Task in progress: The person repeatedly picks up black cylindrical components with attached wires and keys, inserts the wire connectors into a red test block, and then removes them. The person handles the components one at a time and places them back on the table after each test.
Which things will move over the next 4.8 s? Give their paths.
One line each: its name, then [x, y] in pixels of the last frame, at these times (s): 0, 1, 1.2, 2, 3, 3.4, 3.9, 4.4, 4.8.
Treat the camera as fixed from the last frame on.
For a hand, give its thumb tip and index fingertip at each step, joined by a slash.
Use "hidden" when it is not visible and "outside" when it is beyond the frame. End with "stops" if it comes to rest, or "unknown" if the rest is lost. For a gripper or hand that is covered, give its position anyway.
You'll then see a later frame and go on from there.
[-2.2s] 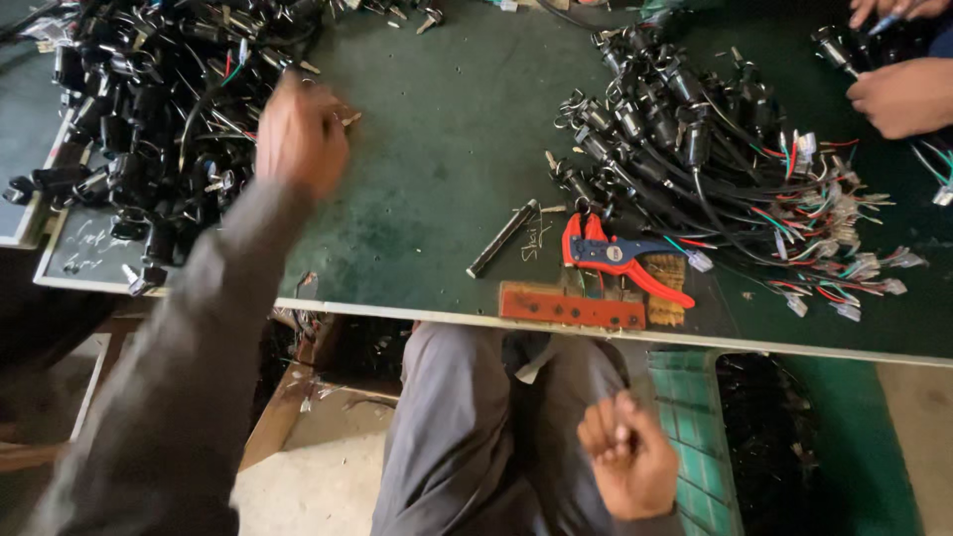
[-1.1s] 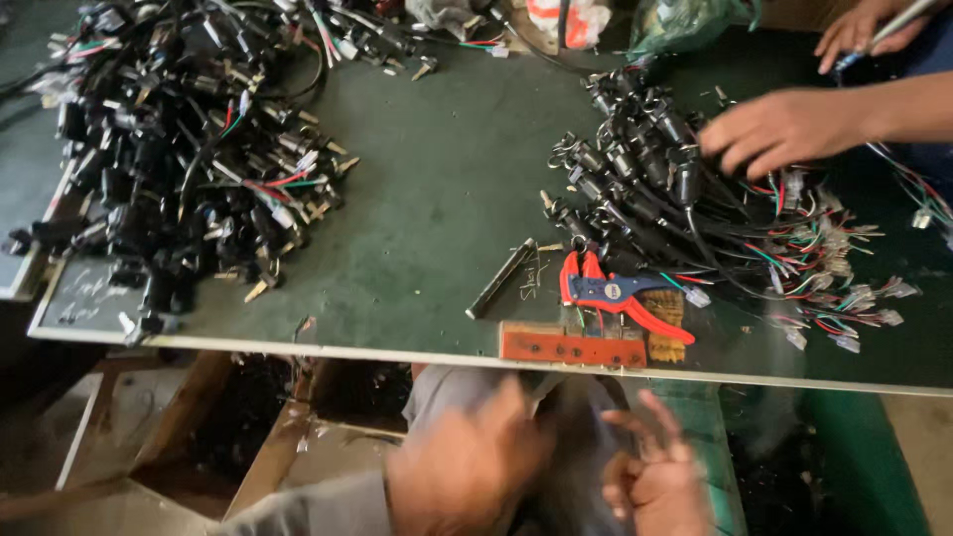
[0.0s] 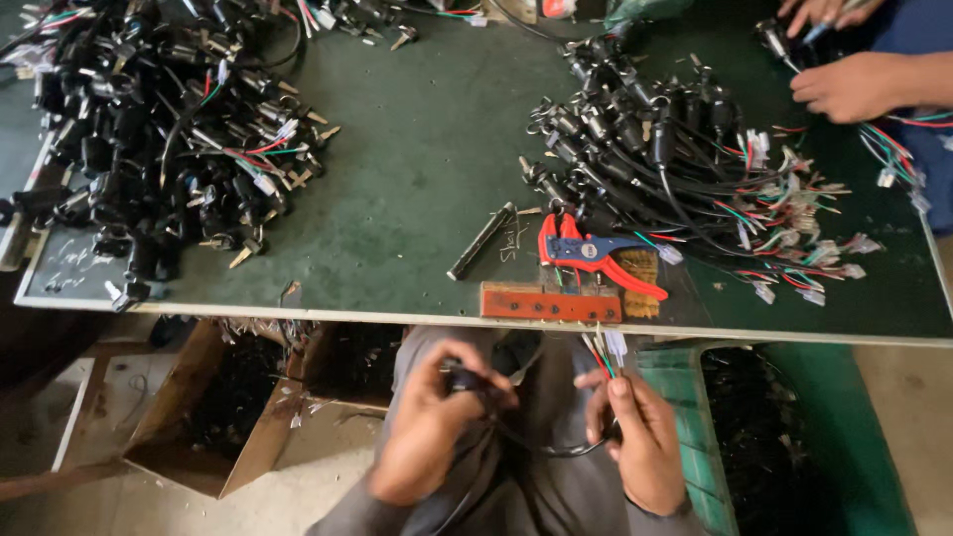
black ignition switch with wires and keys: [468, 383] [502, 383] [493, 386] [507, 386] [505, 356] [507, 350] [508, 351] [518, 341] [537, 336]
left hand: [477, 397]/[474, 355] [533, 380]/[551, 367] [539, 382]/[537, 377] [544, 378]/[544, 382] [537, 342]/[540, 346] [538, 336]/[542, 344] [543, 334]/[538, 341] [541, 326]/[530, 324] [573, 322]/[567, 314]
right hand: [620, 381]/[586, 385] [573, 395]/[567, 389] [571, 408]/[561, 397] [551, 388]/[546, 384] [562, 342]/[571, 347] [568, 339]/[576, 339] [581, 341]/[596, 336] [585, 343]/[598, 338] [579, 351]/[584, 340]

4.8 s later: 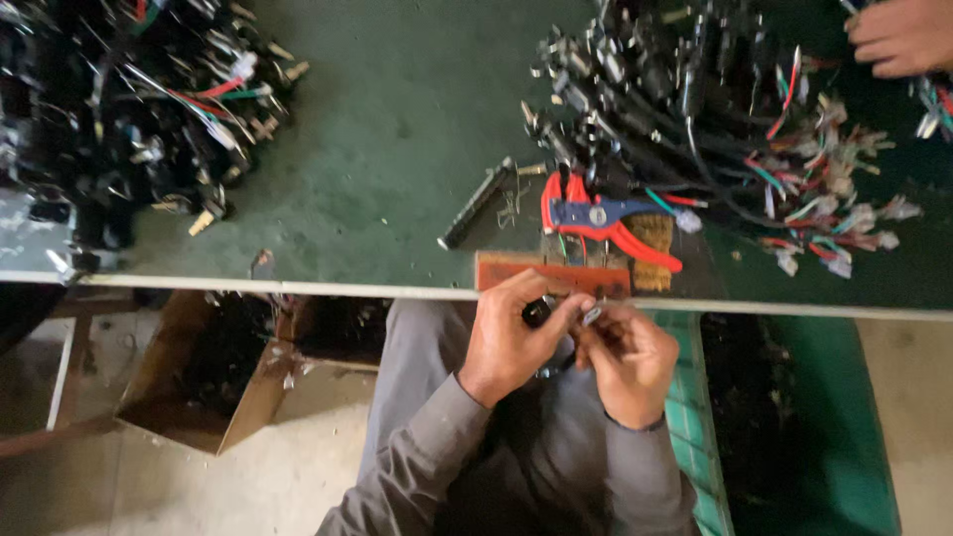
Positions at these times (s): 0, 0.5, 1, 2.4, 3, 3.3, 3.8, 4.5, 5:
black ignition switch with wires and keys: [538, 313] [531, 314] [530, 327] [519, 332] [518, 333] [517, 333] [514, 332] [520, 328] [512, 331]
left hand: [580, 303]/[574, 293] [578, 311]/[568, 308] [567, 315]/[563, 296] [550, 314]/[548, 310] [561, 319]/[559, 333] [557, 317]/[559, 334] [555, 315]/[556, 337] [556, 313]/[552, 335] [554, 325]/[544, 309]
right hand: [583, 327]/[589, 315] [581, 325]/[581, 314] [577, 317]/[579, 309] [581, 309]/[597, 298] [584, 310]/[592, 313] [585, 307]/[591, 313] [598, 303]/[589, 320] [600, 305]/[582, 319] [560, 320]/[551, 320]

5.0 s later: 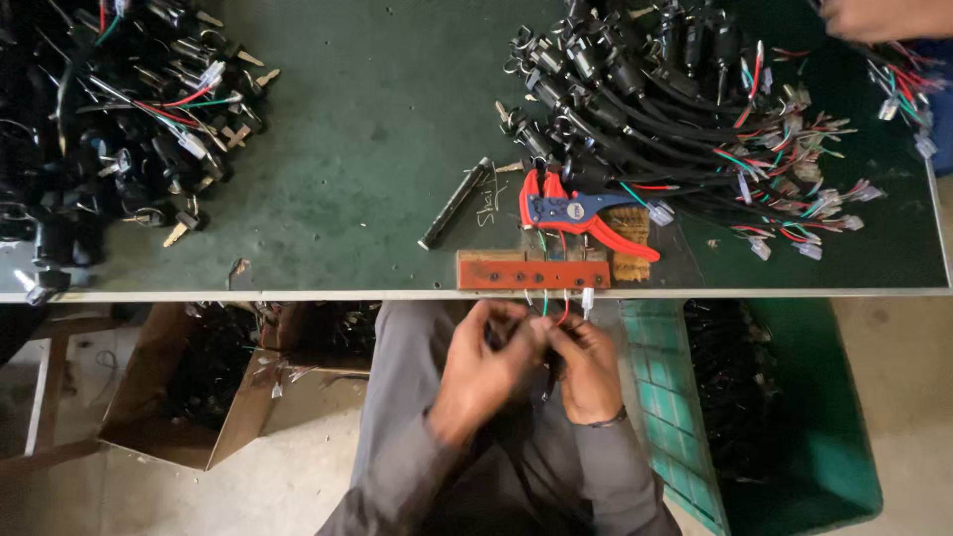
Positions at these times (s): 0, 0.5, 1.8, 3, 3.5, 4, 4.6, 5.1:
black ignition switch with wires and keys: [503, 333] [530, 383] [543, 413] [537, 398] [548, 408] [548, 417] [555, 424] [559, 432]
left hand: [544, 326]/[534, 312] [539, 409]/[541, 375] [540, 436]/[550, 398] [539, 415]/[555, 380] [552, 437]/[570, 400] [557, 441]/[574, 403] [561, 454]/[577, 410] [563, 460]/[578, 415]
right hand: [551, 322]/[542, 322] [575, 391]/[562, 378] [557, 428]/[576, 395] [576, 429]/[593, 412] [614, 427]/[604, 387] [589, 329]/[592, 321] [587, 315]/[588, 310] [598, 306]/[597, 298]

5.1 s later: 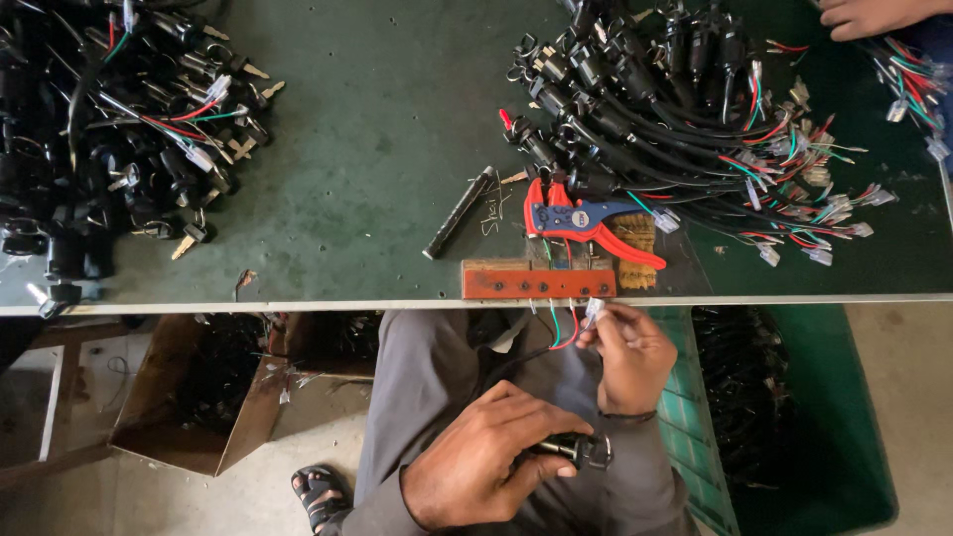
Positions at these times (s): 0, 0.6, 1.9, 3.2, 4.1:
black ignition switch with wires and keys: [566, 447] [572, 447] [566, 464] [563, 456] [600, 523]
left hand: [569, 477]/[583, 431] [571, 479]/[589, 436] [573, 507]/[585, 456] [572, 498]/[585, 446] outside/[595, 475]
right hand: [603, 315]/[602, 308] [597, 466]/[607, 425] [558, 328]/[559, 323] [572, 329]/[568, 328] [607, 367]/[612, 351]

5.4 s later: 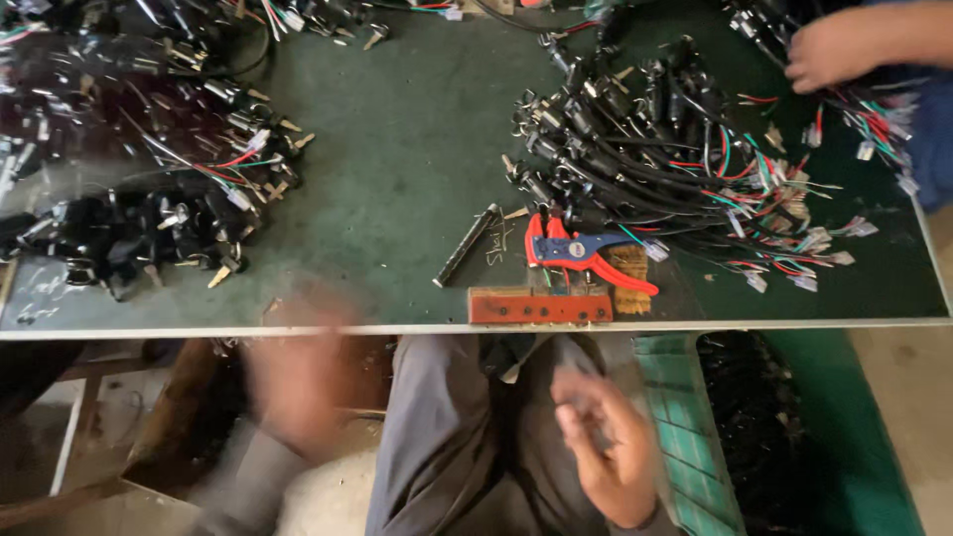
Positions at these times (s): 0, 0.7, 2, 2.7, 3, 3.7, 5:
black ignition switch with wires and keys: hidden [513, 408] [518, 419] [526, 430] [513, 440] [495, 400] [485, 355]
left hand: [384, 349]/[388, 332] [545, 415]/[545, 384] [569, 422]/[574, 409] [578, 436]/[576, 425] [573, 445]/[565, 437] [546, 395]/[551, 393] [528, 343]/[531, 347]
right hand: [574, 413]/[570, 380] [553, 444]/[535, 443] [598, 428]/[579, 419] [605, 502]/[588, 440] [601, 464]/[583, 439] [560, 388]/[548, 391] [571, 348]/[580, 338]

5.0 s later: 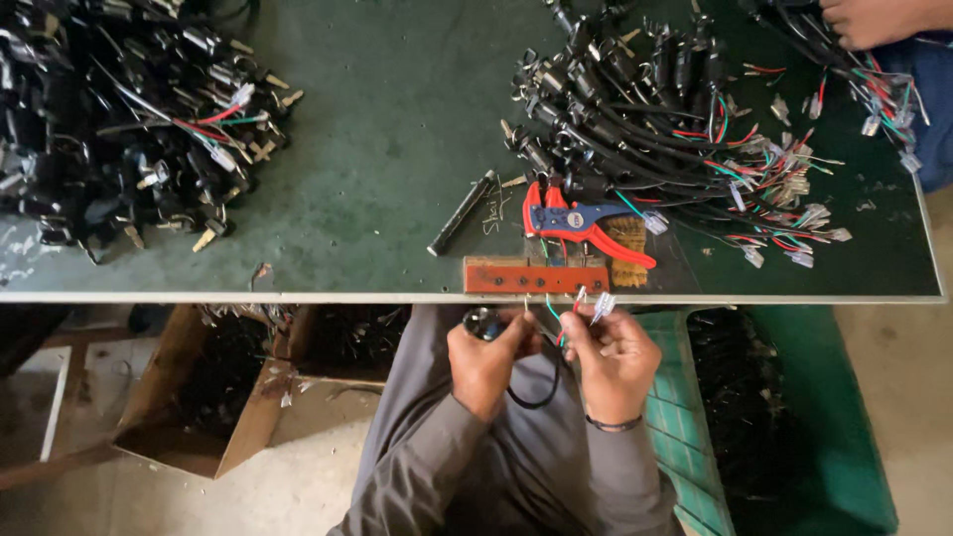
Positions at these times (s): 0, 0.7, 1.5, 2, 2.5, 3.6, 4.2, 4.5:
black ignition switch with wires and keys: [482, 325] [486, 324] [532, 307] [518, 325] [510, 320] [503, 318] [564, 413] [574, 412]
left hand: [527, 313]/[530, 317] [526, 310]/[528, 310] [570, 295]/[558, 289] [555, 319]/[552, 339] [548, 311]/[549, 327] [537, 305]/[540, 309] [557, 431]/[573, 396] [539, 439]/[567, 411]
right hand: [570, 318]/[580, 308] [573, 316]/[581, 305] [575, 314]/[577, 296] [576, 305]/[576, 297] [585, 301]/[581, 301] [552, 319]/[541, 320] [593, 433]/[594, 411] [585, 434]/[592, 410]

